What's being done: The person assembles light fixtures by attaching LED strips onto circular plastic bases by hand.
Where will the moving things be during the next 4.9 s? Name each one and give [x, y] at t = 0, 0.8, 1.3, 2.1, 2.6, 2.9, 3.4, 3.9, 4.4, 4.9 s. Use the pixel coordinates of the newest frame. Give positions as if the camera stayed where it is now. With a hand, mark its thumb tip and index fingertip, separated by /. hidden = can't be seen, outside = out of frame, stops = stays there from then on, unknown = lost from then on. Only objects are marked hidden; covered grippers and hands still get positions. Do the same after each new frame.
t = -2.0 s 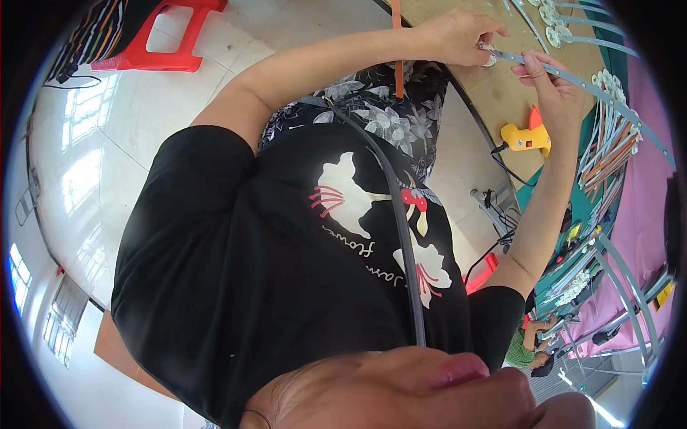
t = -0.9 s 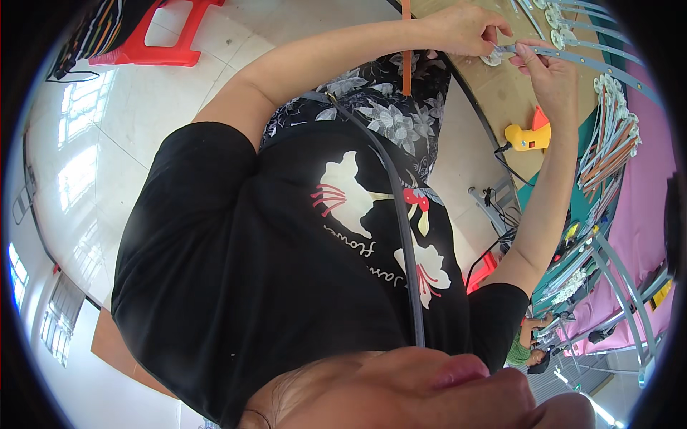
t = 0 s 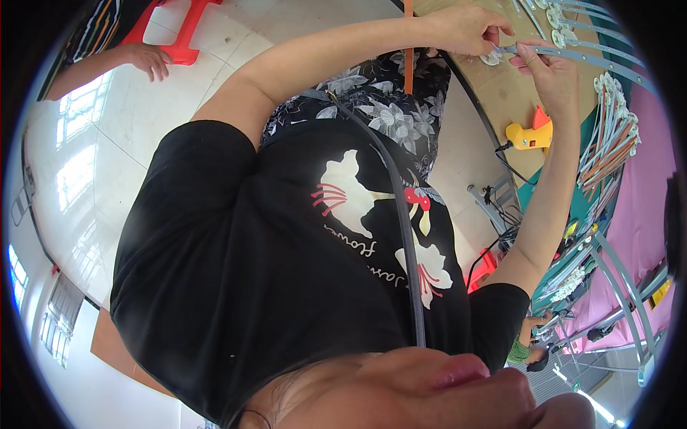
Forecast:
LED strip with round white base: [580, 57] [577, 62] [580, 66] [588, 72] [590, 62] [605, 85] [629, 102] hidden hidden hidden
left hand: [503, 49]/[508, 34] [498, 49]/[508, 34] [508, 56]/[522, 48] [555, 69]/[563, 67] [559, 65]/[562, 63] [551, 77]/[555, 70] [548, 75]/[558, 64] [475, 81]/[489, 72] [467, 86]/[476, 79] [480, 77]/[479, 73]
right hand: [519, 45]/[516, 41] [516, 49]/[512, 46] [513, 49]/[510, 47] [502, 49]/[505, 45] [503, 51]/[505, 50] [496, 45]/[509, 41] [500, 51]/[506, 49] [554, 20]/[552, 20] [551, 27]/[554, 28] [591, 140]/[592, 138]

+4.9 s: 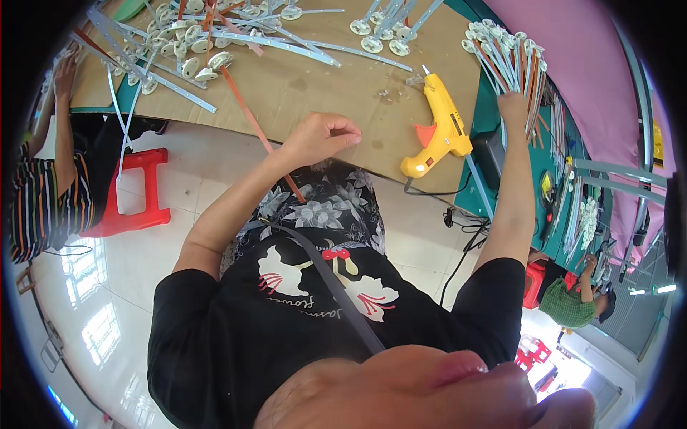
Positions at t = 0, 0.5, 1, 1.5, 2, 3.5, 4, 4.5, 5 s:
LED strip with round white base: hidden hidden [491, 64] [494, 51] [415, 106] [451, 84] [445, 73] [437, 73] [435, 74]
left hand: [354, 141]/[354, 137] [352, 138]/[352, 136] [352, 137]/[352, 132] [367, 125]/[363, 98] [360, 129]/[353, 91] [353, 116]/[359, 89] [357, 120]/[359, 92] [345, 116]/[349, 107] [346, 119]/[346, 112]
right hand: [502, 95]/[502, 93] [493, 88]/[495, 86] [491, 69]/[493, 68] [501, 64]/[502, 58] [432, 108]/[429, 100] [393, 91]/[389, 88] [379, 98]/[377, 94] [377, 93]/[376, 90] [377, 92]/[376, 89]

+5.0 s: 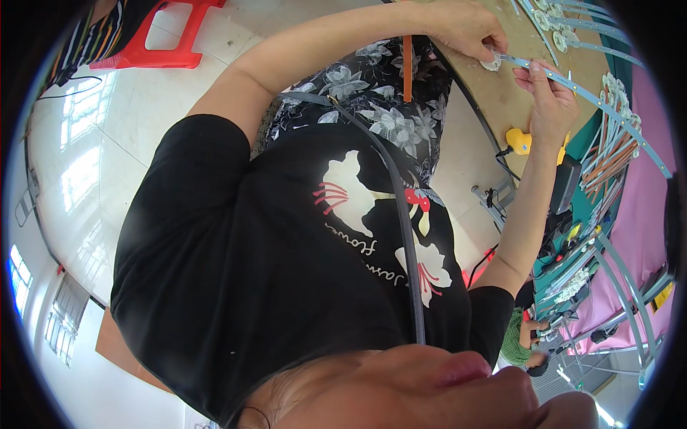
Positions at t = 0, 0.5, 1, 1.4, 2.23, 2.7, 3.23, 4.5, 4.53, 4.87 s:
LED strip with round white base: [596, 101] [596, 96] [595, 95] [593, 96] [593, 101] [592, 99] [593, 107] [590, 115] stops
left hand: [494, 60]/[495, 54] [491, 53]/[493, 51] [492, 62]/[493, 61] [493, 66]/[495, 64] [494, 68]/[494, 67] [494, 68]/[494, 67] [488, 75]/[490, 67] [494, 85]/[499, 69] stops
right hand: [536, 63]/[533, 59] [533, 62]/[530, 57] [526, 68]/[524, 63] [528, 71]/[526, 67] [526, 76]/[524, 72] [524, 75]/[522, 72] [516, 76]/[516, 73] [512, 83]/[514, 77] stops

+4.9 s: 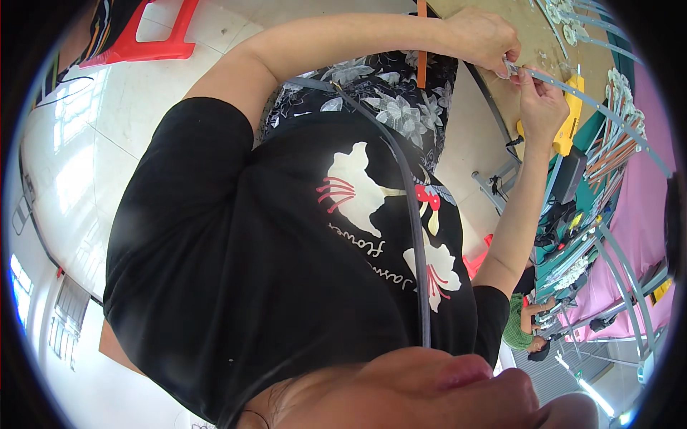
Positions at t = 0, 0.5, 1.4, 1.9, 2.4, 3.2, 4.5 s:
LED strip with round white base: [601, 109] [604, 109] [604, 117] [601, 113] [613, 118] [610, 123] hidden
left hand: [503, 71]/[504, 57] [502, 73]/[508, 57] [502, 73]/[509, 58] [499, 72]/[506, 57] [570, 104]/[573, 90] [567, 100]/[569, 93] [475, 94]/[482, 91]
right hand: [522, 70]/[524, 65] [522, 70]/[524, 66] [522, 69]/[525, 67] [518, 67]/[521, 64] [524, 68]/[533, 66] [515, 70]/[528, 64] [583, 37]/[580, 37]

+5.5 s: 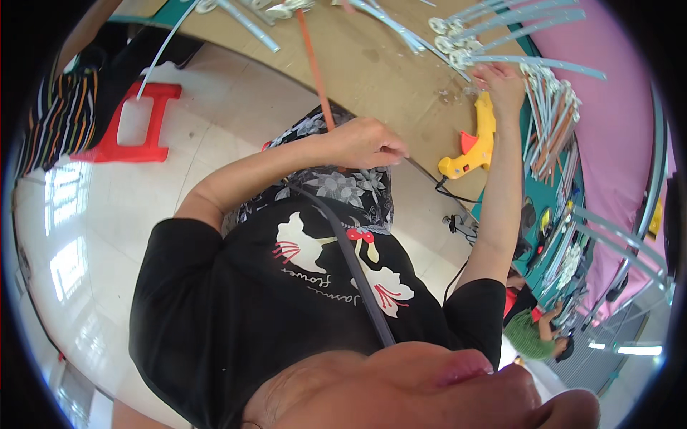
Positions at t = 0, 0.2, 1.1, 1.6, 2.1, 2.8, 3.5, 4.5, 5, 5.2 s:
LED strip with round white base: hidden hidden hidden [537, 107] [524, 122] [445, 130] [472, 157] [503, 94] [502, 103] [503, 103]
left hand: [393, 159]/[399, 154] [393, 156]/[398, 151] [397, 132]/[399, 129] [398, 133]/[400, 129] [428, 130]/[436, 104] [404, 110]/[417, 88] [392, 103]/[413, 83] [392, 114]/[409, 99] [393, 106]/[408, 90] [394, 105]/[411, 87]
right hand: [478, 65]/[482, 59] [485, 80]/[490, 72] [526, 113]/[529, 111] [540, 110]/[540, 109] [524, 126]/[527, 122] [448, 135]/[452, 131] [463, 136]/[443, 120] [454, 86]/[445, 81] [451, 95]/[443, 91] [455, 95]/[446, 90]

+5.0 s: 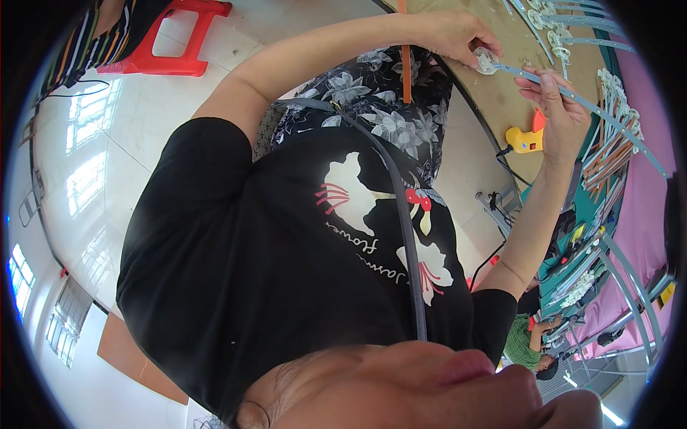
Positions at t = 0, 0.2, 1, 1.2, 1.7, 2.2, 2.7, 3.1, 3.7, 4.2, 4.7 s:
LED strip with round white base: [590, 107] [591, 108] [590, 116] [588, 116] [587, 116] [588, 135] [590, 138] [590, 125] [592, 133] [590, 137] [591, 141]
left hand: [477, 63]/[497, 53] [477, 62]/[499, 52] [478, 73]/[475, 64] [479, 73]/[477, 67] [481, 73]/[480, 67] [477, 85]/[482, 67] [482, 87]/[489, 83] [485, 90]/[494, 85] [492, 88]/[495, 85] stops
right hand: [547, 75]/[538, 68] [549, 77]/[539, 69] [549, 85]/[539, 76] [550, 86]/[540, 77] [550, 83]/[540, 78] [543, 102]/[535, 95] stops

